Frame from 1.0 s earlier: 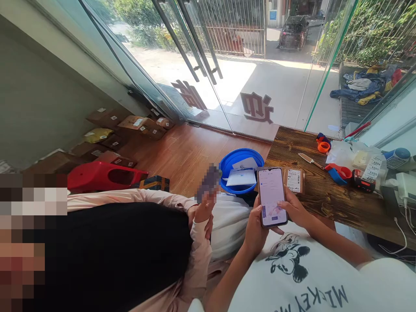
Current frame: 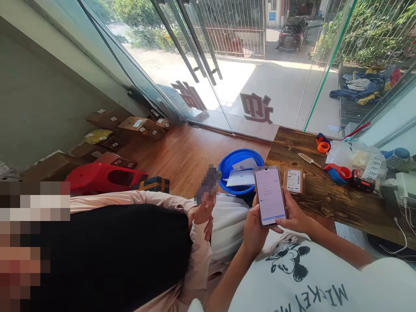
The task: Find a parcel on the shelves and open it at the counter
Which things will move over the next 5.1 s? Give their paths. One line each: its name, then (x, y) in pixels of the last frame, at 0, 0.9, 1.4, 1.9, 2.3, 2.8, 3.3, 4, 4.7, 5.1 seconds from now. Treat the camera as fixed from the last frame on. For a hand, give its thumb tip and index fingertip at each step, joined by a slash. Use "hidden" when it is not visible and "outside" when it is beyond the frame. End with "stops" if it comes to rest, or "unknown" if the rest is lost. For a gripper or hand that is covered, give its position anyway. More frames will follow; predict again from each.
left hand: (264, 204)/(267, 185) (262, 205)/(264, 187) (263, 206)/(265, 187) (260, 204)/(267, 185) (259, 203)/(263, 184) (257, 206)/(262, 187) (256, 203)/(264, 188) (255, 210)/(255, 184) (255, 210)/(259, 185) (256, 209)/(262, 188)
right hand: (274, 221)/(273, 185) (275, 206)/(269, 192) unknown

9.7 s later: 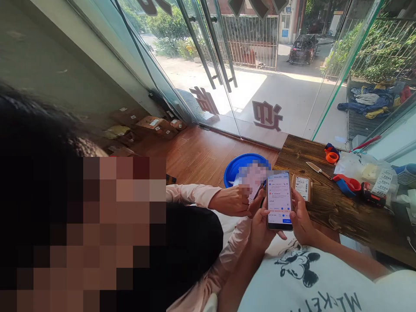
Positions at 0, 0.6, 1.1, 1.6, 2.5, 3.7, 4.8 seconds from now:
left hand: (269, 211)/(277, 189) (270, 210)/(277, 190) (271, 210)/(276, 189) (272, 210)/(275, 188) (272, 211)/(272, 188) (270, 212)/(270, 187) (281, 209)/(278, 188)
right hand: (289, 214)/(289, 188) (290, 213)/(289, 188) (289, 219)/(284, 196) (284, 217)/(276, 199) (283, 218)/(278, 199) (286, 205)/(279, 193) (291, 206)/(286, 191)

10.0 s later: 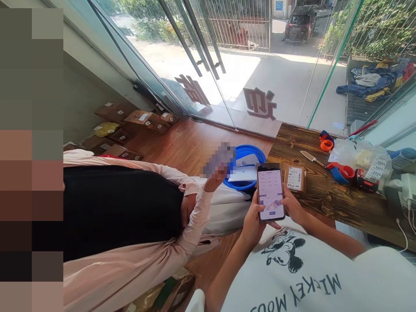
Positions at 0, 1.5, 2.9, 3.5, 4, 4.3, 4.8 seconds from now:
left hand: (265, 206)/(260, 181) (272, 212)/(264, 184) (266, 210)/(260, 182) (271, 210)/(264, 183) (266, 209)/(264, 182) (268, 212)/(264, 182) (267, 214)/(263, 182)
right hand: (278, 204)/(269, 185) (274, 189)/(272, 188) (280, 207)/(271, 191) (273, 204)/(271, 188) (277, 205)/(272, 188) stops

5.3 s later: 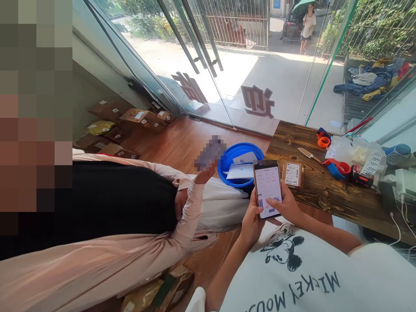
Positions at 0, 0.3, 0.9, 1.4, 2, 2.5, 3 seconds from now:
left hand: (264, 209)/(259, 179) (263, 208)/(257, 179) (263, 209)/(258, 180) (266, 207)/(257, 181) (263, 205)/(259, 179) (264, 197)/(260, 182) (261, 201)/(258, 181)
right hand: (265, 200)/(266, 184) (272, 199)/(266, 183) (263, 203)/(265, 184) (270, 203)/(264, 182) (269, 202)/(264, 186) (271, 203)/(264, 186) (274, 198)/(264, 186)

